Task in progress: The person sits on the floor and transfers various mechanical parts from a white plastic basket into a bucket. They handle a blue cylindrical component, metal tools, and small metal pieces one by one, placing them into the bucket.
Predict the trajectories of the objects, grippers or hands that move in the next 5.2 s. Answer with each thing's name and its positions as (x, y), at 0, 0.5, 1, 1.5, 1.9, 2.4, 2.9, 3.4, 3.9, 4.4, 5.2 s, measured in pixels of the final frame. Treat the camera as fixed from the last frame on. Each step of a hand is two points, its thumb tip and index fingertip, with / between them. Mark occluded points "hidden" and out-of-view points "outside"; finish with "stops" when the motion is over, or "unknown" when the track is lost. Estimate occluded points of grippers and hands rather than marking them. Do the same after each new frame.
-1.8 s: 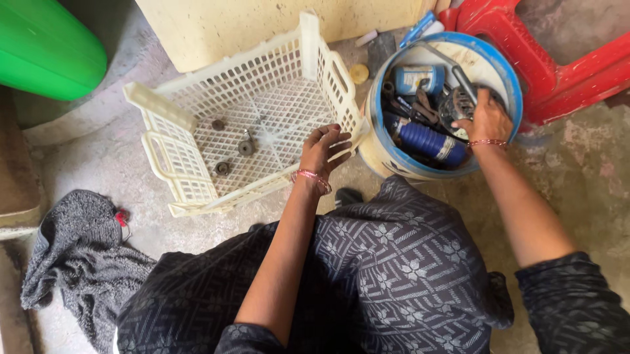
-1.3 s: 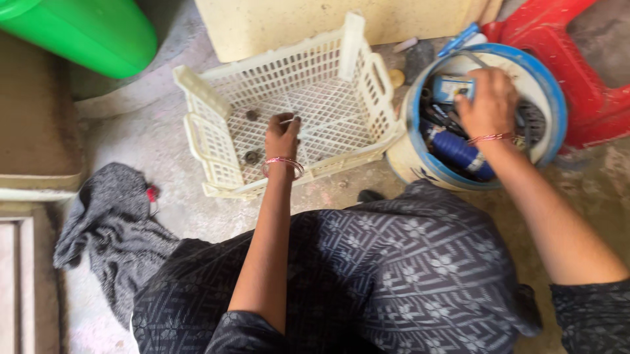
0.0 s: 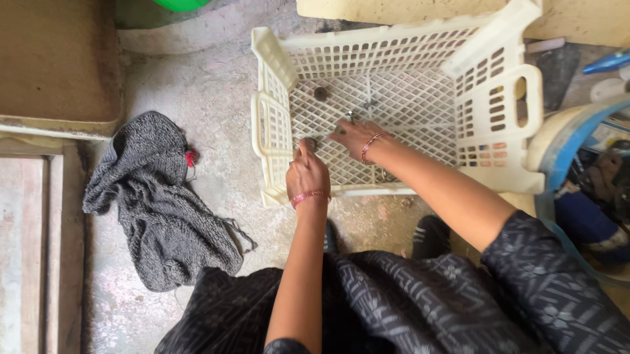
thick grey wheel: (341, 129) hidden hidden hidden hidden hidden (371, 120) (415, 114) (431, 94) (462, 99) (480, 79)
dark grooved ring: (308, 145) (308, 145) (308, 145) (334, 146) (317, 106) (314, 106) (352, 110) (393, 101) (428, 74) (476, 68) (475, 46)
small dark round bushing: (321, 93) (321, 93) (321, 93) (321, 93) (321, 93) hidden hidden hidden hidden (453, 99) (449, 72)
left hand: (305, 156)/(309, 145) (306, 160)/(306, 143) (308, 157)/(307, 143) (310, 160)/(305, 144) (312, 158)/(309, 146) (312, 160)/(311, 149) (316, 149)/(314, 141) (336, 116)/(328, 112) (410, 70)/(413, 74) (398, 60)/(442, 60) (440, 75)/(444, 60)
right hand: (357, 148)/(333, 137) (349, 146)/(338, 144) (338, 150)/(316, 142) (357, 156)/(337, 145) (336, 118)/(318, 102) (336, 125)/(314, 106) (370, 137)/(353, 109) (425, 153)/(401, 101) (423, 145)/(432, 75) (448, 153)/(442, 86) (501, 62)/(480, 58)

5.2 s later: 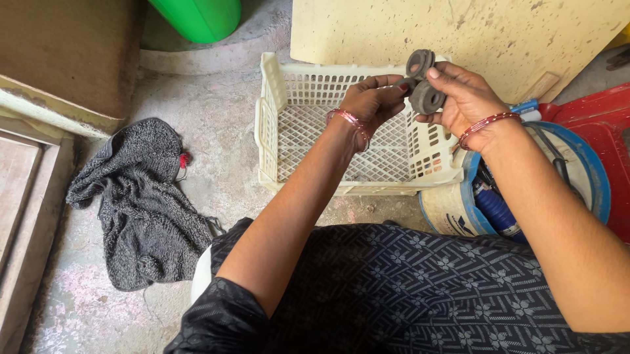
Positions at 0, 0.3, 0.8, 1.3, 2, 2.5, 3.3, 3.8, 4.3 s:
thick grey wheel: (426, 97) (442, 90) (434, 95) (430, 96) (423, 97) (426, 86) (448, 67) (517, 84) (545, 160)
dark grooved ring: (420, 65) (437, 58) (430, 64) (423, 65) (404, 75) (388, 86) (412, 85) (463, 106) (489, 153)
small dark round bushing: (407, 87) (401, 82) (399, 81) (395, 85) (389, 85) hidden hidden (477, 90) hidden
left hand: (401, 86)/(403, 79) (390, 78)/(399, 81) (380, 75)/(397, 80) (378, 76)/(397, 75) (384, 63)/(402, 73) (379, 70)/(384, 70) (407, 64)/(412, 72) (460, 71)/(476, 83) (501, 137)/(501, 136)
right hand: (434, 71)/(423, 72) (455, 59)/(437, 61) (452, 64)/(428, 63) (436, 69)/(431, 68) (411, 87)/(412, 76) (409, 98)/(414, 74) (438, 82)/(449, 54) (495, 106)/(521, 63) (538, 178)/(545, 147)

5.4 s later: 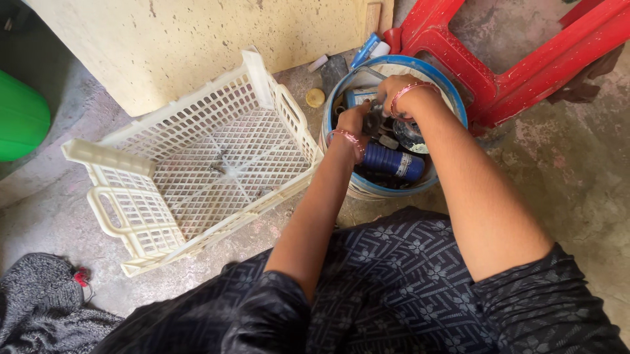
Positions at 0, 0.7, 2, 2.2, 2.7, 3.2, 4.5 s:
metal bolt with washer: (218, 168) (218, 168) (218, 168) (218, 168) (218, 168) (223, 173) (138, 180)
left hand: (367, 101)/(371, 109) (212, 116)/(216, 111) (228, 203)/(229, 197) (232, 203)/(232, 197) (233, 202)/(234, 197) (227, 198)/(223, 193) (178, 163)/(182, 152)
right hand: (393, 116)/(380, 102) (346, 114)/(340, 94) (245, 160)/(227, 154) (245, 158)/(236, 158) (225, 162)/(226, 160) (236, 174)/(234, 165) (178, 150)/(170, 143)

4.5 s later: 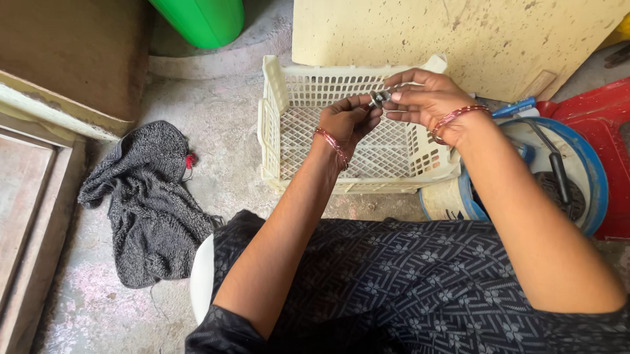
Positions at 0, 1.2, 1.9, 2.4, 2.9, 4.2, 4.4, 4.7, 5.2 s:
metal bolt with washer: (378, 99) (382, 103) (386, 102) (389, 105) (387, 112) stops
left hand: (363, 107)/(370, 100) (373, 107)/(374, 102) (381, 110)/(381, 99) (382, 107)/(384, 101) (370, 106)/(380, 106) (376, 110)/(384, 108) (378, 111)/(385, 109) (379, 110)/(386, 110) (377, 106)/(384, 107)
right hand: (395, 95)/(389, 86) (387, 107)/(389, 99) (394, 112)/(393, 100) (394, 111)/(391, 102) (394, 97)/(392, 104) (391, 111)/(392, 109) (395, 115)/(392, 106) (394, 118)/(391, 110) (393, 110)/(389, 106)

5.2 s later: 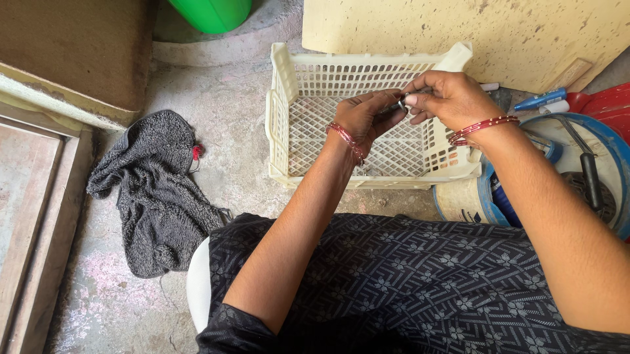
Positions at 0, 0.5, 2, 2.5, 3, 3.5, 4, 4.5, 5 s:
small steel pin: (421, 91) hidden hidden (428, 117) (427, 118) (426, 118) (426, 119) hidden hidden
left hand: (391, 95)/(398, 96) (393, 95)/(401, 97) (389, 94)/(395, 97) (388, 98)/(392, 99) (395, 101)/(397, 105) (389, 100)/(394, 105) (401, 106)/(401, 86) (401, 102)/(404, 92) (394, 99)/(400, 101)
right hand: (408, 100)/(404, 95) (406, 88)/(410, 108) (404, 104)/(404, 103) (411, 96)/(406, 103) (410, 109)/(409, 106) (408, 112)/(412, 104) (416, 98)/(412, 104) (410, 104)/(408, 103) (413, 102)/(406, 96)

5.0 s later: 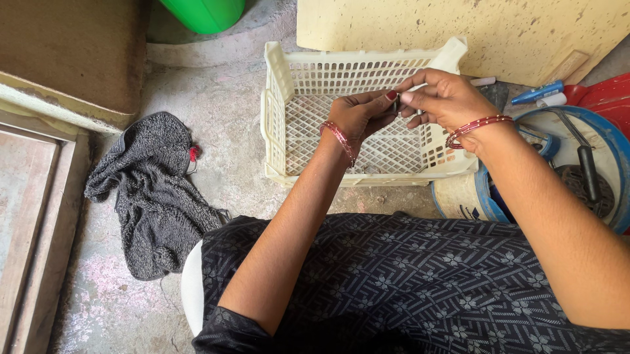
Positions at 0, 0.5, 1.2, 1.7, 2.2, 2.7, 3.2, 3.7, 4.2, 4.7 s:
small steel pin: hidden hidden hidden hidden (429, 116) (431, 118) (434, 119) (435, 118) (430, 105) (426, 92)
left hand: (386, 96)/(392, 98) (373, 96)/(388, 101) (387, 93)/(395, 90) (402, 106)/(399, 83) (407, 106)/(404, 81) (397, 102)/(395, 88) stops
right hand: (405, 99)/(398, 93) (403, 104)/(398, 94) (402, 98)/(404, 89) (411, 82)/(407, 103) (414, 83)/(411, 106) (403, 99)/(404, 99) (408, 92)/(405, 101) (407, 95)/(404, 99) (407, 102)/(406, 99) (405, 104)/(408, 95)

